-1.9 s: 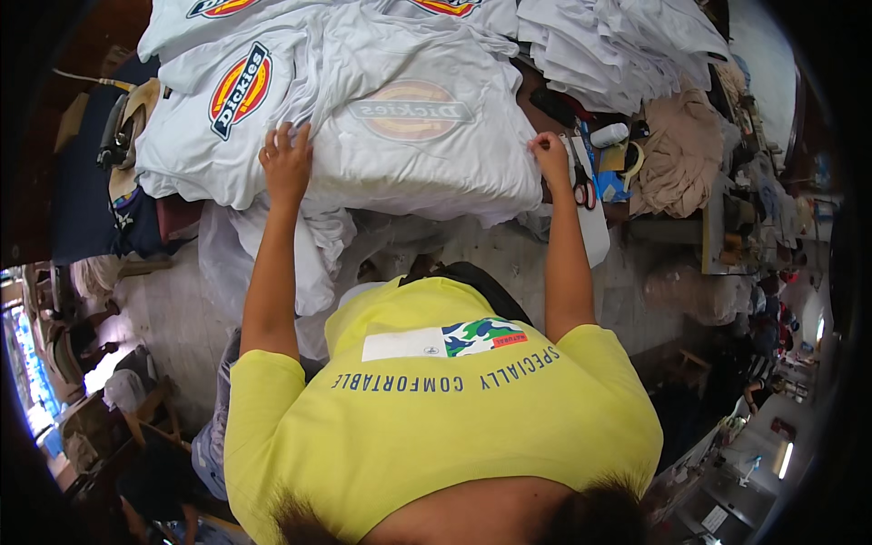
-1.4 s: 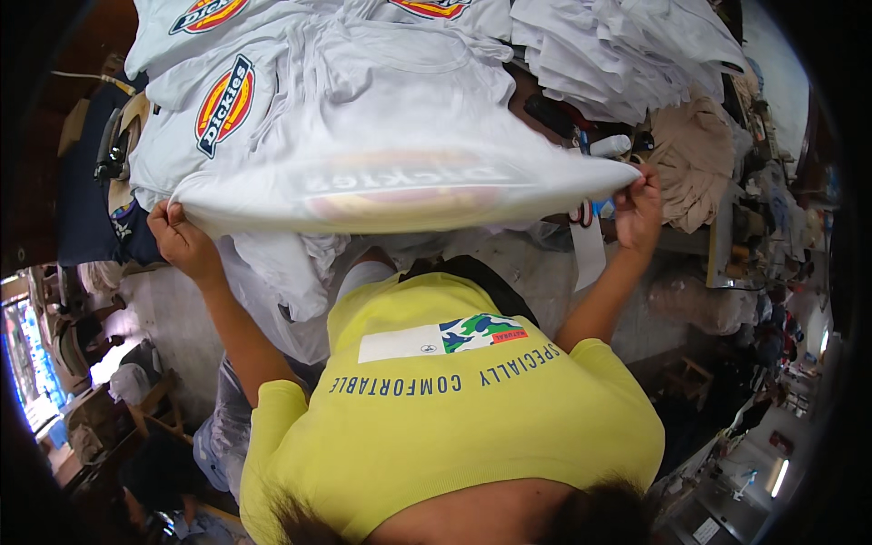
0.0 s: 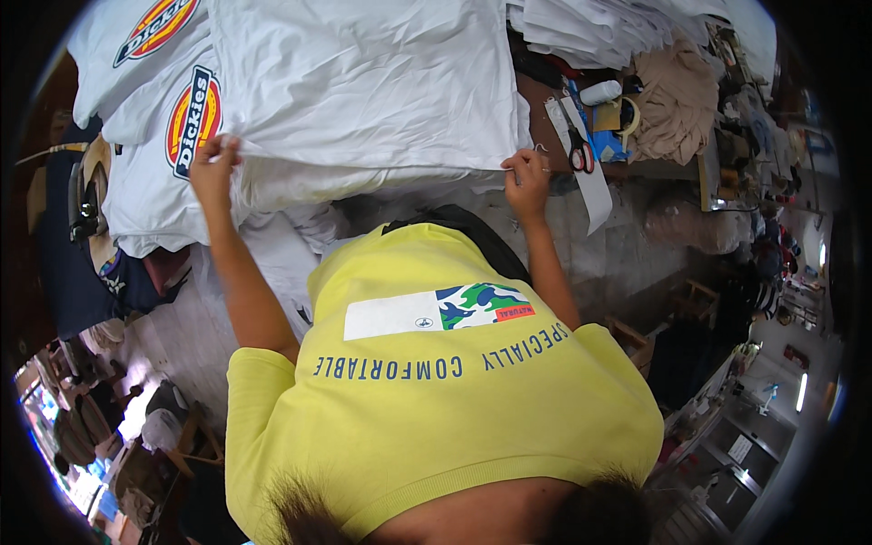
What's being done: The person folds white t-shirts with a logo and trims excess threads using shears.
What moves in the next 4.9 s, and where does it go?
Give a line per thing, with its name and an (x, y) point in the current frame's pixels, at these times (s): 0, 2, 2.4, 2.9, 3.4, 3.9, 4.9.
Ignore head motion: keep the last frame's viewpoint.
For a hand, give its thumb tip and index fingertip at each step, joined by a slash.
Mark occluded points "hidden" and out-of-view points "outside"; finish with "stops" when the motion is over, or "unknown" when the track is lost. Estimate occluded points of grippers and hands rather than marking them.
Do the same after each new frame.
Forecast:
white t-shirt with logo: (375, 79) (350, 88) (354, 88) (355, 87) (353, 88) (347, 85) (337, 79)
black-handled shears: (576, 143) (443, 185) (444, 189) (437, 183) (439, 183) (427, 177) (403, 167)
left hand: (234, 138)/(230, 141) (399, 178)/(377, 146) (403, 179)/(377, 145) (401, 179)/(361, 147) (400, 178)/(363, 146) (393, 173)/(358, 142) (374, 166)/(343, 136)
right hand: (513, 169)/(509, 164) (452, 223)/(456, 176) (452, 218)/(450, 179) (442, 221)/(445, 172) (443, 216)/(446, 176) (433, 215)/(438, 171) (420, 205)/(425, 161)

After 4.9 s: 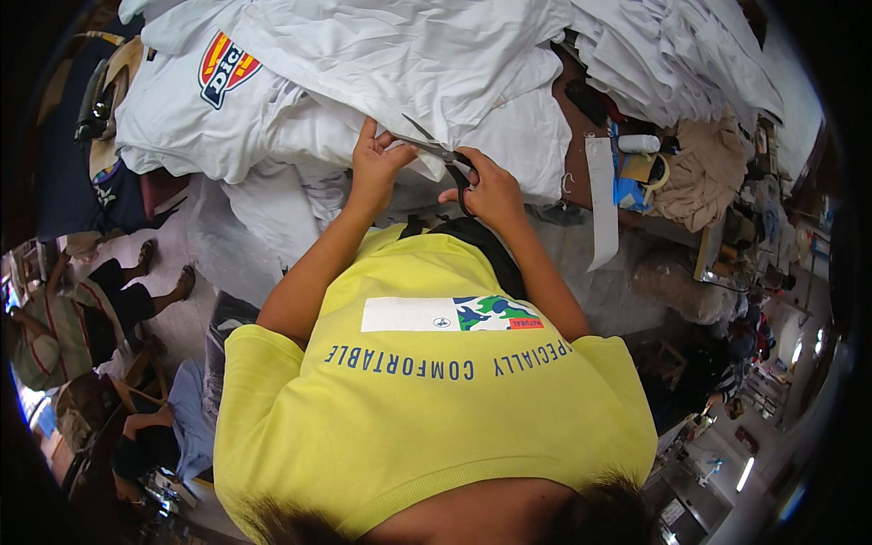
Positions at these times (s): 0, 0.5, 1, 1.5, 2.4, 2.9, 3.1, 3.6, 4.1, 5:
white t-shirt with logo: (406, 49) (402, 48) (401, 45) (396, 41) (402, 34) (405, 28) (403, 24) (402, 20) (401, 17) (402, 12)
black-handled shears: (448, 155) (445, 152) (440, 147) (433, 139) (430, 136) (424, 130) (402, 112) (396, 104) (393, 97) (393, 95)
left hand: (415, 146)/(392, 106) (407, 139)/(384, 99) (398, 132)/(373, 94) (391, 124)/(364, 86) (373, 109)/(338, 79) (368, 99)/(341, 69) (365, 102)/(339, 68) (357, 93)/(324, 65) (349, 87)/(325, 56) (332, 73)/(305, 52)
right hand: (445, 197)/(463, 157) (441, 192)/(458, 155) (434, 187)/(453, 148) (425, 179)/(447, 141) (418, 172)/(442, 134) (412, 162)/(434, 131) (395, 148)/(419, 115) (388, 145)/(414, 102) (387, 137)/(409, 98) (390, 127)/(408, 96)

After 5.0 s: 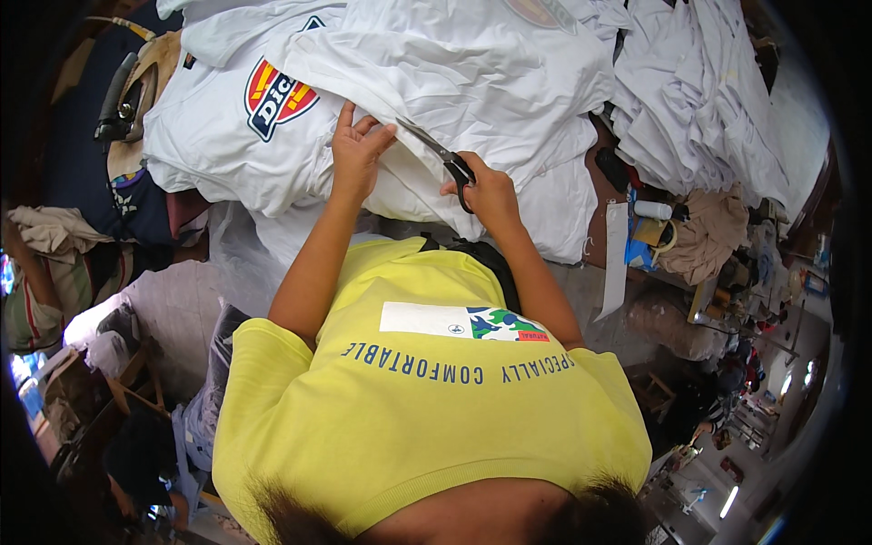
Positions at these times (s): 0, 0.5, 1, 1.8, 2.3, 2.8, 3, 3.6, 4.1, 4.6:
black-handled shears: (447, 157) (440, 148) (433, 141) (417, 128) (413, 126) (406, 121) (405, 122) (396, 126) stops
left hand: (394, 128)/(361, 96) (391, 123)/(356, 87) (387, 124)/(346, 82) (371, 118)/(328, 79) (363, 112)/(312, 80) (362, 114)/(314, 83) (355, 112)/(308, 81) (352, 119)/(311, 88) stops
right hand: (442, 188)/(460, 159) (438, 184)/(453, 152) (433, 173)/(447, 142) (419, 161)/(433, 123) (413, 163)/(429, 126) (408, 159)/(423, 123) (406, 162)/(423, 123) (402, 172)/(412, 122) (404, 171)/(417, 128) (402, 165)/(410, 133)

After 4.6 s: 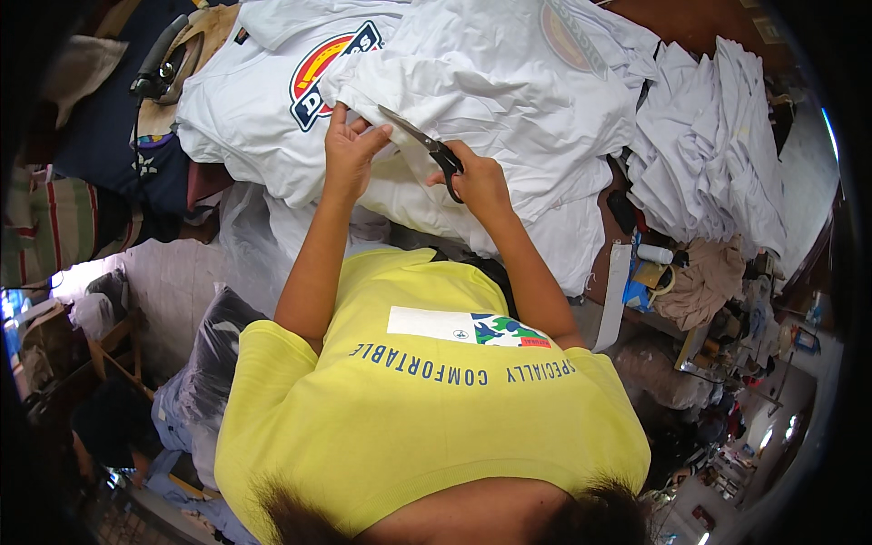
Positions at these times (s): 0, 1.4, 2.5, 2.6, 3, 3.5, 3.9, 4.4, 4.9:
white t-shirt with logo: (501, 93) (495, 149) (512, 165) (516, 166) (520, 167) (514, 165) (513, 166) (522, 166) (551, 179)
black-handled shears: (432, 146) (553, 263) (590, 236) (603, 246) (625, 286) (619, 290) stops
left hand: (390, 128)/(359, 89) (375, 115)/(366, 96) (493, 245)/(514, 221) (483, 248)/(508, 224) (524, 267)/(546, 241) (497, 257)/(514, 243) (459, 198)/(474, 184) (476, 208)/(479, 191) (512, 311)/(520, 297)
right hand: (431, 178)/(444, 149) (532, 274)/(542, 248) (564, 246)/(586, 232) (574, 248)/(592, 236) (606, 294)/(622, 286) (619, 264)/(624, 258) (580, 241)/(584, 235) (517, 301)/(511, 288) (610, 206)/(597, 178)

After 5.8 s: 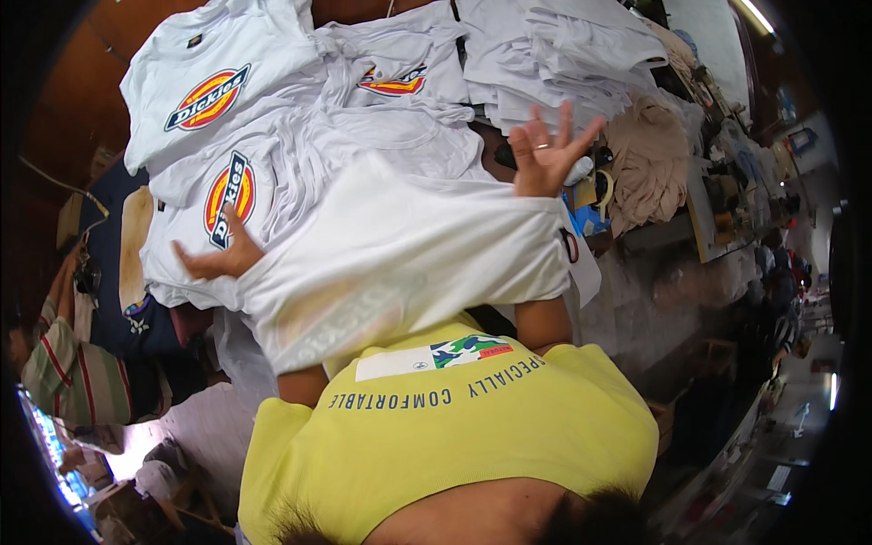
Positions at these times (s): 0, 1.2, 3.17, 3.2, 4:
white t-shirt with logo: (402, 252) (446, 190) (400, 219) (399, 219) (386, 222)
left hand: (212, 221)/(177, 245) (309, 229)/(294, 216) (303, 227)/(297, 212) (295, 233)/(285, 220) (284, 245)/(263, 245)
right hand: (514, 131)/(563, 102) (577, 19)/(533, 2) (507, 216)/(513, 202) (508, 212)/(515, 198) (484, 209)/(500, 192)

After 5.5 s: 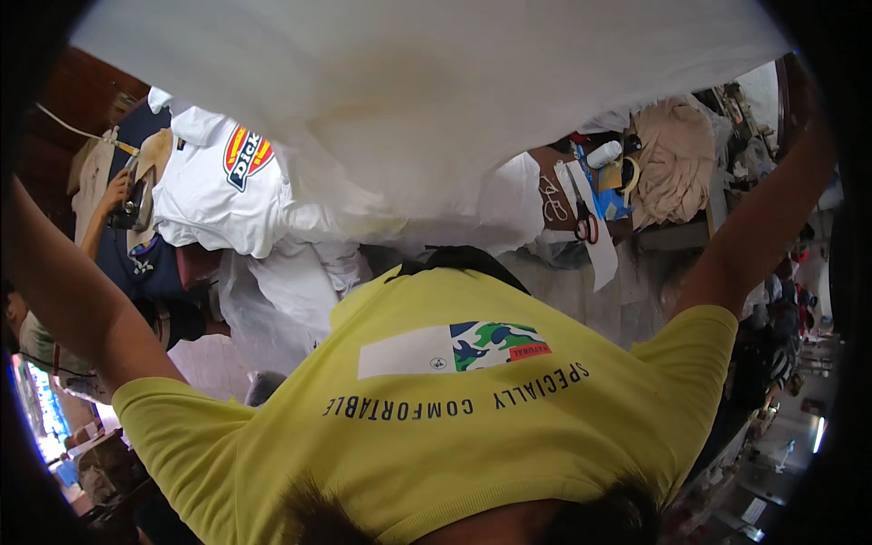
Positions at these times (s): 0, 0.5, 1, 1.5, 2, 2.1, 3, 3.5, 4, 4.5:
white t-shirt with logo: hidden (412, 135) (129, 55) (403, 149) (404, 157) (405, 158) (420, 152) (415, 155) (419, 147) (424, 142)

